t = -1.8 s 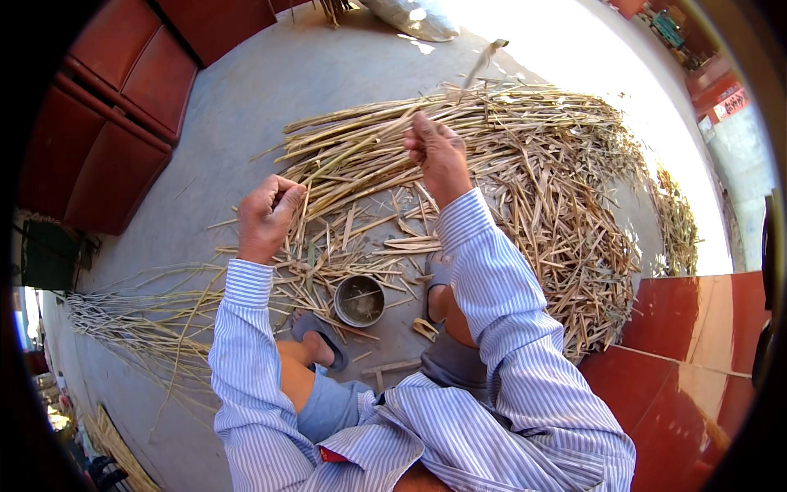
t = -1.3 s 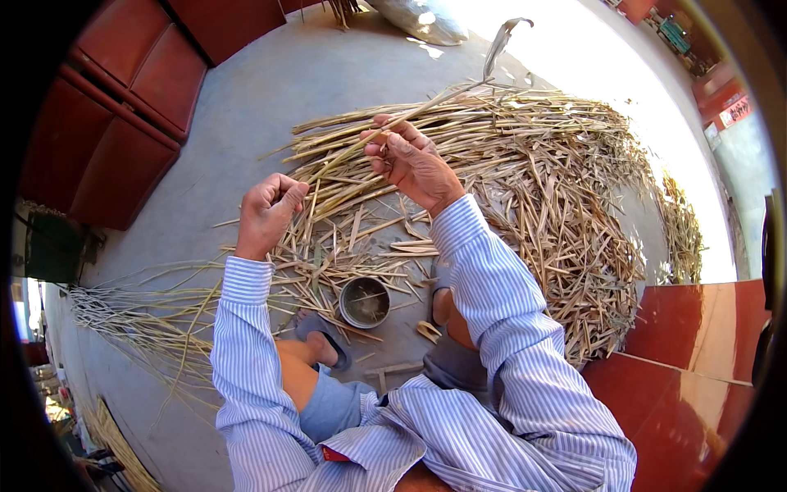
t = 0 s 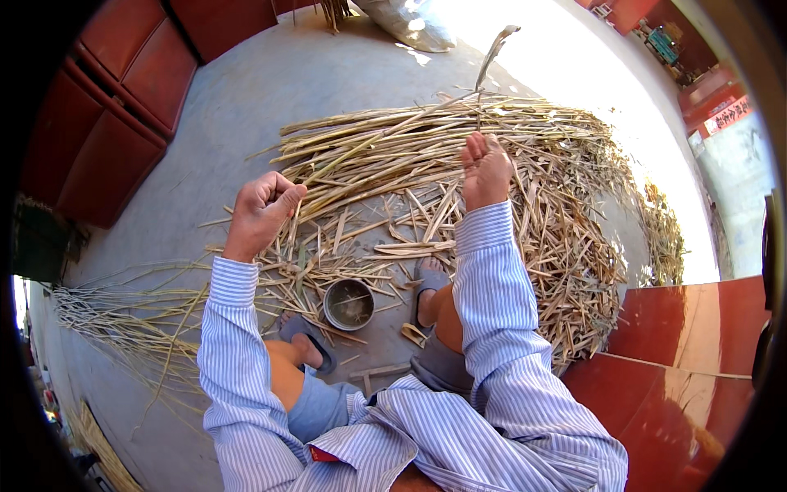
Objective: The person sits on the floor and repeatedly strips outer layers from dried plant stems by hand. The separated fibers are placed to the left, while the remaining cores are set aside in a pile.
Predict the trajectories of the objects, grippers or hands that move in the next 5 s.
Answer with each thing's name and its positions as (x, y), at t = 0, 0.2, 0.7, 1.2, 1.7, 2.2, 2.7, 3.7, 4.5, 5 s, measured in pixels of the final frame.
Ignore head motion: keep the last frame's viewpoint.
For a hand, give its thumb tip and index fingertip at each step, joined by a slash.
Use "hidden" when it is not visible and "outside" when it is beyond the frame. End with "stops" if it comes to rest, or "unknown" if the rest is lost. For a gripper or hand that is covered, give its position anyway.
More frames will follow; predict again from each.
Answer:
thin dried reed stem with leafy tip: (320, 173) (327, 177) (307, 192) (300, 214) (208, 291) (157, 300) hidden hidden hidden hidden
left hand: (303, 186)/(293, 199) (311, 195)/(299, 205) (289, 208)/(277, 214) (293, 229)/(284, 229) (204, 305)/(200, 297) (147, 315)/(144, 312) (198, 282)/(194, 277) (232, 285)/(224, 272) (259, 290)/(251, 269) (269, 294)/(261, 270)
right hand: (480, 133)/(474, 129) (422, 130)/(412, 126) (478, 120)/(472, 126) (430, 126)/(421, 130) (520, 122)/(516, 131) (523, 167)/(519, 173) (259, 273)/(256, 280) (354, 268)/(351, 262) (520, 266)/(522, 261) (399, 168)/(399, 159)

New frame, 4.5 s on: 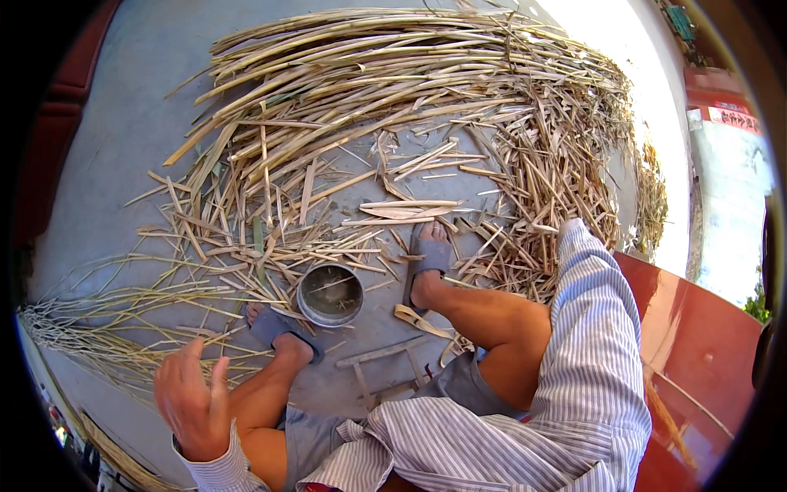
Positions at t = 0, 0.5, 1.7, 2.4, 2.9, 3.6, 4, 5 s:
slender dried reed stem: hidden (400, 86) (293, 279) (472, 169) (363, 210) (321, 238) (331, 238) (344, 253)
left hand: (219, 367)/(197, 343) (237, 374)/(212, 343) (191, 397)/(168, 390) (168, 361)/(159, 350) (274, 266)/(227, 250) (312, 283)/(271, 287) (289, 307)/(261, 305) (326, 297)/(293, 302)
right hand: (537, 241)/(537, 233) (400, 97)/(399, 82) (388, 215)/(384, 210) (610, 125)/(594, 109) (457, 130)/(431, 140) (458, 126)/(432, 145) (568, 102)/(546, 96) (454, 142)/(427, 149)

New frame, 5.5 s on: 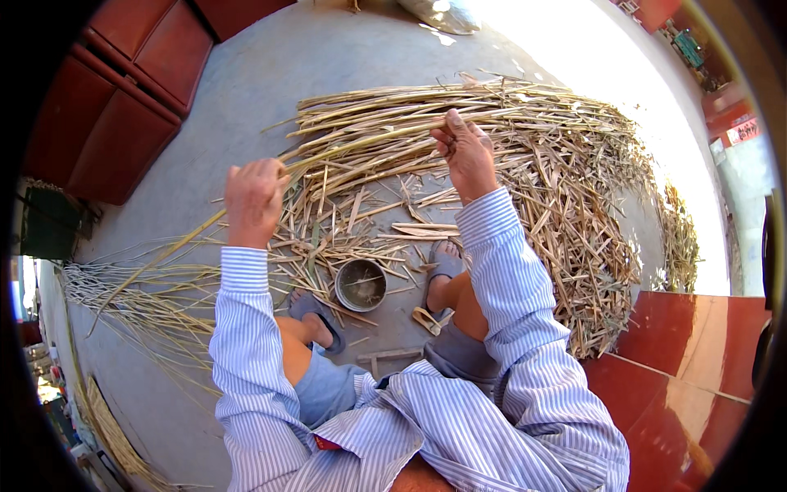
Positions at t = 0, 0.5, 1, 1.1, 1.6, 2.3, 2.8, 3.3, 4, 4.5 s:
slender dried reed stem: (327, 154) (329, 170) (263, 246) (241, 259) hidden hidden hidden hidden hidden hidden
long thick yellow reed stem: hidden hidden hidden hidden hidden hidden (433, 165) (432, 168) (437, 145) (457, 147)
left hand: (292, 177)/(284, 173) (313, 179)/(312, 176) (333, 231)/(327, 228) (332, 247)/(324, 244) (133, 336)/(136, 336) (357, 288)/(350, 281) (365, 298)/(366, 291) (368, 292)/(372, 284) (361, 171)/(354, 153) (329, 109)/(322, 114)
right hand: (453, 112)/(447, 120) (467, 112)/(461, 119) (548, 161)/(540, 166) (549, 167)/(545, 174) (510, 145)/(508, 148) (501, 160)/(508, 165) (443, 180)/(449, 179) (425, 182)/(430, 176) (442, 141)/(442, 145) (473, 132)/(464, 127)

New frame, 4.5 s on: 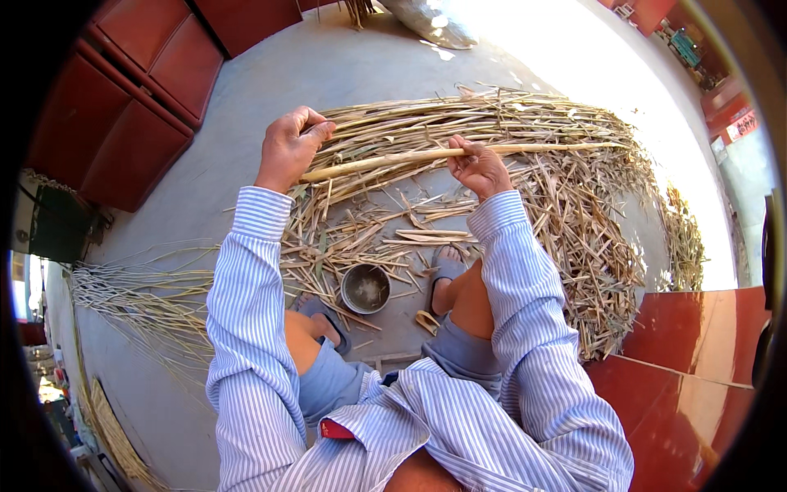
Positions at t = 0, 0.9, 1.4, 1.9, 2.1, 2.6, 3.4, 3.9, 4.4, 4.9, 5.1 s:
long thick yellow reed stem: (449, 153) (448, 132) (420, 141) (392, 139) (390, 141) (378, 136) (352, 149) (370, 151) (375, 153) (361, 150) (350, 151)
left hand: (329, 120)/(323, 125) (350, 145)/(330, 142) (308, 162)/(293, 152) (358, 148)/(345, 142) (337, 154)/(324, 152) (328, 145)/(315, 138) (351, 158)/(340, 145) (372, 140)/(348, 125) (311, 167)/(301, 165) (331, 158)/(309, 154) (305, 161)/(284, 171)
right hand: (463, 138)/(455, 134) (422, 127)/(415, 134) (513, 143)/(497, 139) (438, 127)/(425, 125) (465, 126)/(454, 125) (455, 132)/(449, 141) (431, 130)/(421, 132) (401, 139)/(391, 145) (467, 133)/(455, 134) (466, 136)/(456, 143) (453, 130)/(442, 135)

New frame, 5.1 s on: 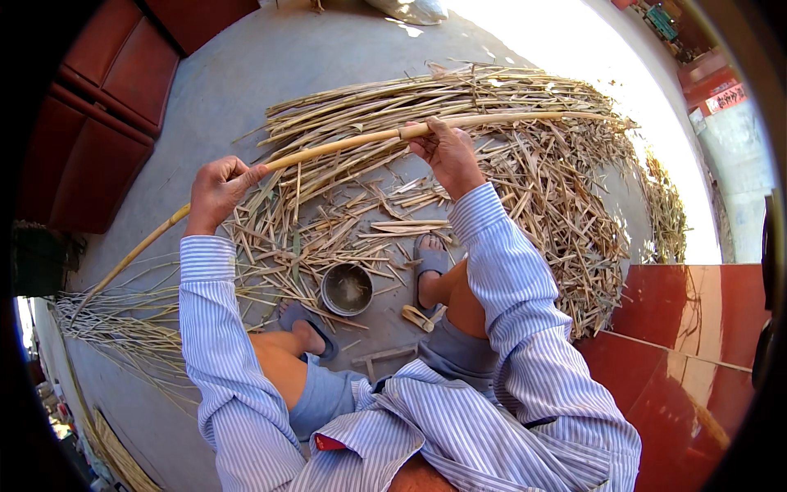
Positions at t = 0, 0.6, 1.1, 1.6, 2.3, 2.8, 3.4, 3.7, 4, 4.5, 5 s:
long thick yellow reed stem: (317, 151) (315, 155) (314, 163) (313, 159) (297, 161) (315, 161) (317, 167) (337, 147) (338, 150) (234, 191) (269, 209)
left hand: (267, 168)/(245, 181) (319, 164)/(300, 158) (259, 190)/(245, 196) (255, 197)/(236, 193) (278, 177)/(263, 174) (314, 177)/(302, 157) (269, 125)/(268, 131) (340, 144)/(315, 128) (307, 166)/(298, 169) (289, 177)/(268, 174) (251, 230)/(233, 234)
right hand: (433, 117)/(421, 123) (370, 129)/(352, 135) (482, 108)/(459, 110) (464, 103)/(456, 110) (482, 110)/(471, 108) (446, 93)/(437, 99) (469, 97)/(460, 102) (432, 110)/(420, 115) (468, 105)/(462, 105) (473, 98)/(465, 99) (442, 94)/(434, 101)

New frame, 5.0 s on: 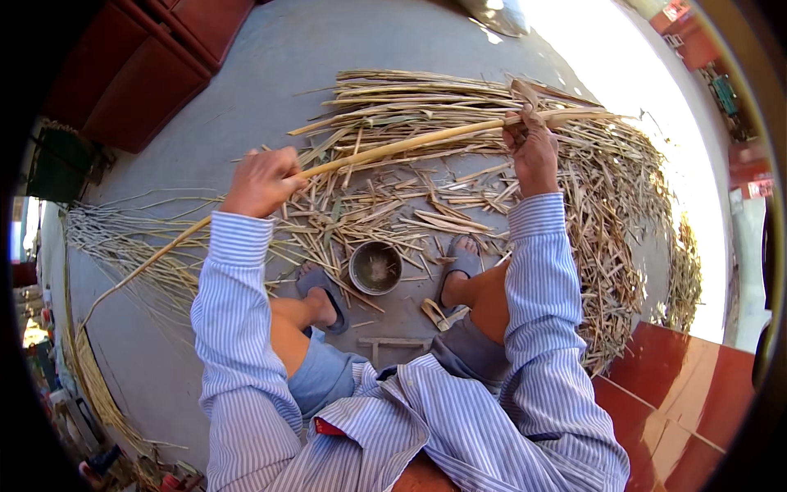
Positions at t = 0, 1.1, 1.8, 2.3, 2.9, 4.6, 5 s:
long thick yellow reed stem: (332, 165) (384, 136) (394, 141) (384, 128) (393, 115) (390, 123) (392, 143)
left hand: (306, 181)/(285, 180) (370, 151)/(354, 146) (362, 163)/(344, 157) (317, 153)/(302, 161) (339, 131)/(328, 132) (335, 135)/(317, 135) (358, 162)/(335, 155)
right hand: (528, 108)/(518, 113) (485, 105)/(478, 108) (482, 107)/(474, 117) (526, 104)/(516, 98) (576, 126)/(565, 118) (524, 119)/(512, 115) (532, 122)/(518, 125)

